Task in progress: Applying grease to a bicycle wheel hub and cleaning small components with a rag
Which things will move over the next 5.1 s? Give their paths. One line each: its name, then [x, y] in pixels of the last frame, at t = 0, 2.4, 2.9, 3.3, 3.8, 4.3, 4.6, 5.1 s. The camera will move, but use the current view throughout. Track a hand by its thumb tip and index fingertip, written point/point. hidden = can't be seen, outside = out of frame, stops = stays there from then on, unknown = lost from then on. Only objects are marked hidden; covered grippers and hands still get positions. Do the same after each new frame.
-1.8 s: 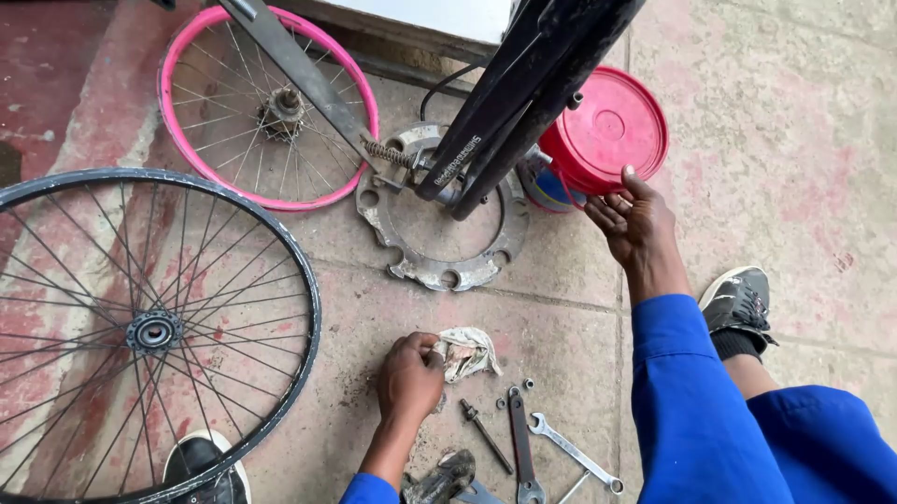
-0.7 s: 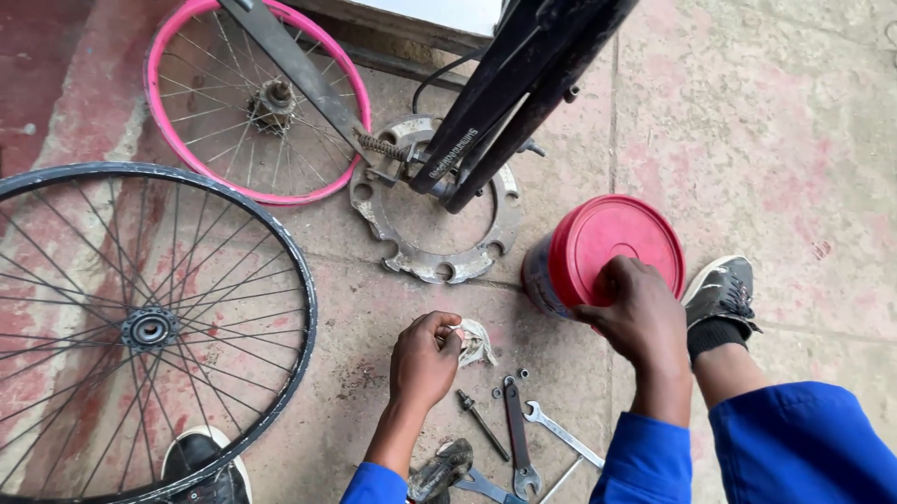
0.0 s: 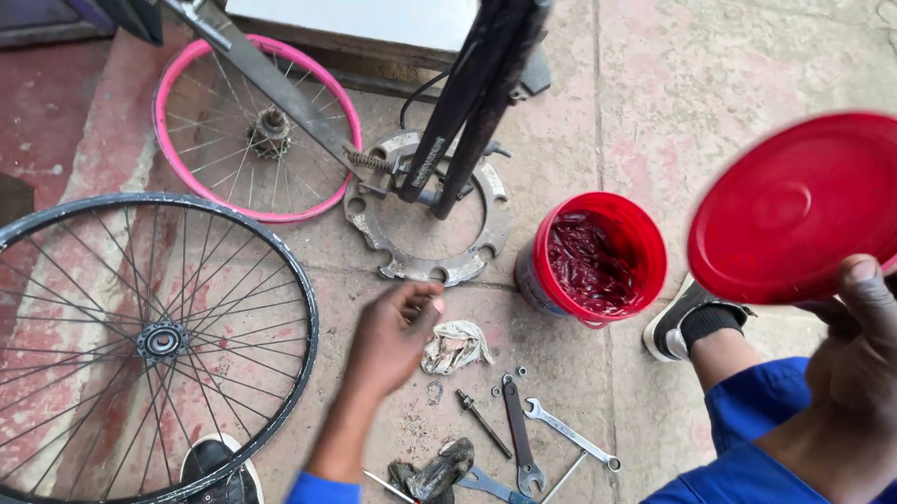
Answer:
red bucket lid: [799, 207] [402, 294] stops
black bicycle wheel: [163, 342] [186, 330] [205, 335] [201, 333] [233, 343] [222, 360] [210, 353] [207, 322]
left hand: [438, 309]/[442, 291] outside [5, 274]/outside [2, 275]/outside [47, 364]/[30, 359] [80, 354]/[105, 308] [83, 306]/[108, 315] [62, 269]/[96, 282]
right hand: [850, 262]/[873, 259] [531, 261]/[507, 258] [292, 359]/[231, 317] [286, 356]/[229, 336] [302, 315]/[295, 268] [281, 306]/[259, 243] [680, 245]/[647, 209] [626, 261]/[628, 249]

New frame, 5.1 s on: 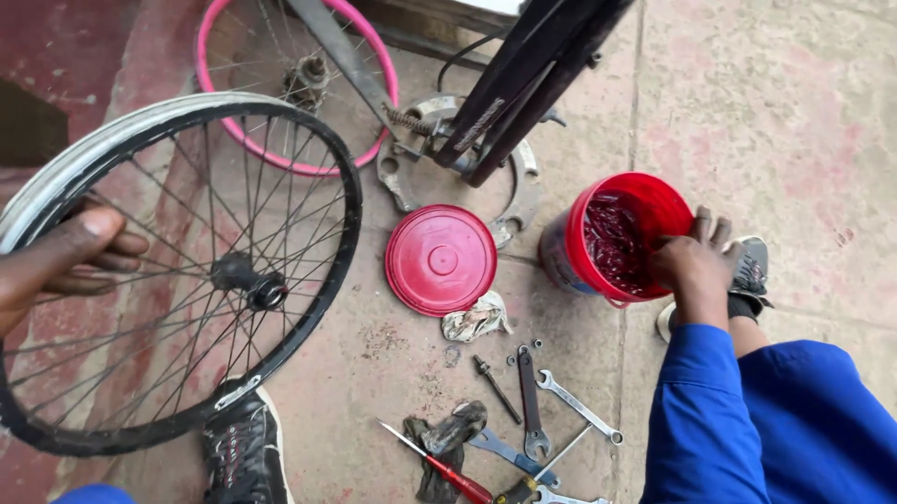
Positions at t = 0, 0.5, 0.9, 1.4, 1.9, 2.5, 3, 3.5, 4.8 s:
black bicycle wheel: [235, 276] [217, 281] [224, 268] [199, 265] [190, 266] [195, 263] [196, 264] [193, 263] [186, 264]
left hand: [109, 209]/[138, 225] [99, 209]/[106, 224] [97, 219]/[113, 208] [80, 206]/[92, 213] [74, 202]/[90, 213] [80, 206]/[91, 218] [80, 207]/[92, 214] [76, 205]/[89, 218] [70, 197]/[82, 215]
right hand: [653, 249]/[654, 237] [694, 271]/[646, 271] [554, 233]/[533, 218] [329, 287]/[288, 275] [308, 305]/[271, 275] [311, 306]/[275, 269] [301, 307]/[280, 293] [315, 304]/[280, 274] [316, 297]/[275, 274]

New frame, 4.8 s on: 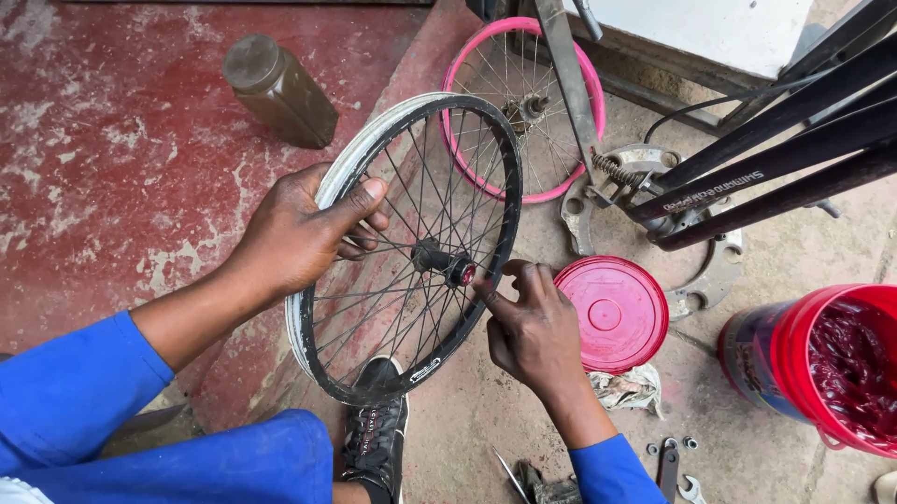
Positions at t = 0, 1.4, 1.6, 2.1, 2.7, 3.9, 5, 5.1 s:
black bicycle wheel: [430, 258] [458, 289] [450, 284] [448, 284] [467, 282] [447, 270] [440, 225] [439, 225]
left hand: [379, 186]/[375, 199] [393, 213]/[400, 196] [363, 222]/[371, 202] [355, 224]/[364, 214] [364, 260]/[376, 219] [386, 205]/[363, 208] [374, 191]/[365, 179] [372, 191]/[361, 176]
right hand: [502, 314]/[476, 283] [505, 363]/[513, 297] [497, 364]/[503, 292] [485, 366]/[485, 303] [529, 345]/[543, 275] [505, 340]/[480, 296] [466, 320]/[469, 248] [472, 321]/[472, 250]

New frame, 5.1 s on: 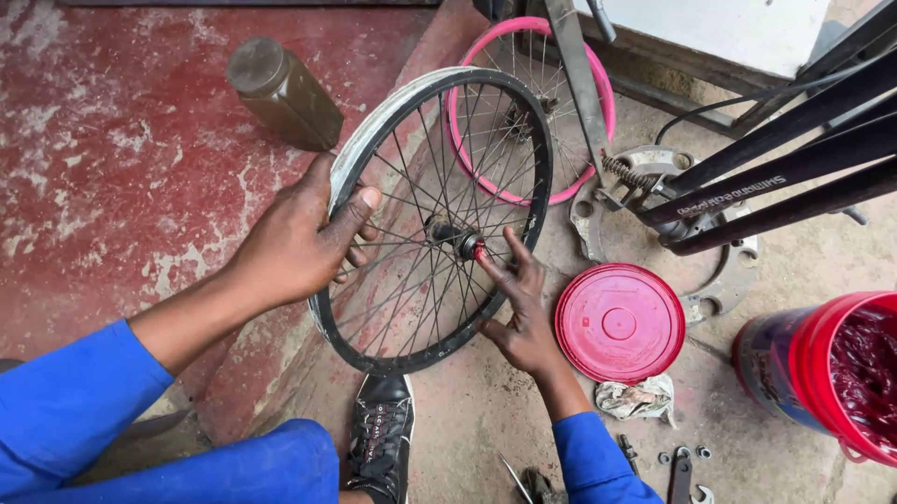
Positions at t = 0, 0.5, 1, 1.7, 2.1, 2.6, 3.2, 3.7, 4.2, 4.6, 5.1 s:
black bicycle wheel: [446, 231] [448, 233] [447, 233] [481, 234] [451, 249] [451, 250] [452, 255] [458, 255] [459, 259] [486, 265] [488, 267]
left hand: [378, 196]/[366, 181] [377, 195]/[367, 186] [380, 198]/[366, 191] [368, 361]/[378, 303] [370, 198]/[368, 177] [378, 199]/[374, 192] [376, 198]/[375, 195] [383, 205]/[379, 203] [393, 210]/[384, 206] [413, 218]/[407, 207] [406, 222]/[400, 206]
right hand: [480, 327]/[479, 254] [499, 314]/[477, 250] [480, 308]/[480, 247] [514, 307]/[546, 219] [515, 302]/[518, 225] [504, 316]/[477, 265] [482, 329]/[502, 253] [509, 325]/[502, 281] [473, 329]/[487, 276] [767, 297]/[779, 267] outside/[887, 380]

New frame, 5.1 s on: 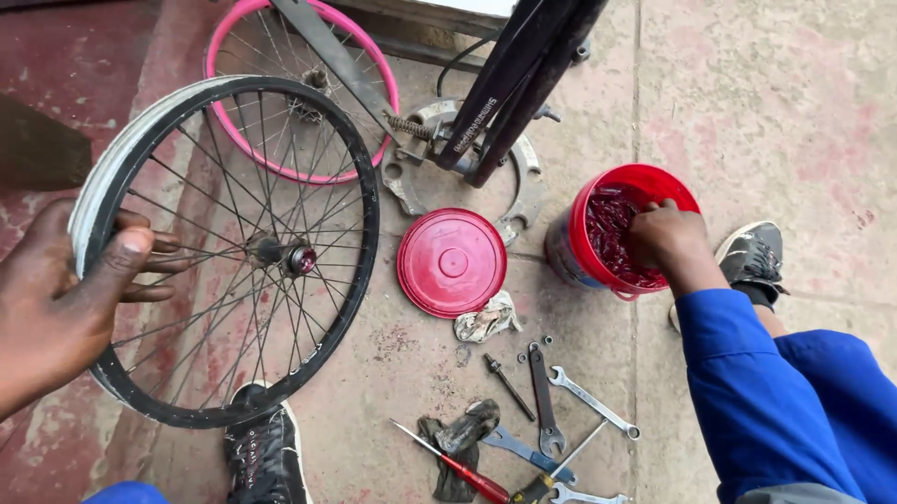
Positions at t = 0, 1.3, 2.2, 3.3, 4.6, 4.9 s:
black bicycle wheel: [269, 253] [196, 257] [200, 255] [190, 259] [196, 267] [205, 270]
right hand: [639, 239]/[637, 239] [353, 258]/[312, 266] [350, 276]/[311, 263] [339, 291]/[328, 268] [588, 233]/[595, 216] [575, 221]/[582, 216]

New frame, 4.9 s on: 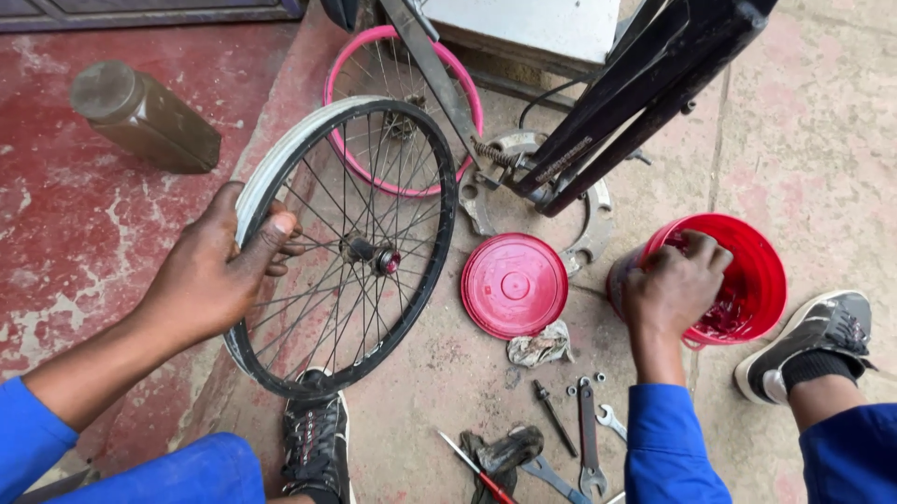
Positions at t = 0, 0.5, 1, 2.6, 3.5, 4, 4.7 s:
black bicycle wheel: [363, 252] [315, 231] [287, 234] [321, 286] stops
white rag: [538, 346] [538, 346] [533, 349] outside outside outside outside
left hand: [287, 215]/[276, 201] [225, 168]/[204, 164] [147, 201]/[152, 198] unknown
right hand: [650, 258]/[657, 255] [534, 347]/[545, 319] [524, 348]/[562, 342] [649, 385]/[624, 349] outside outside/[516, 483] [574, 312]/[585, 293]

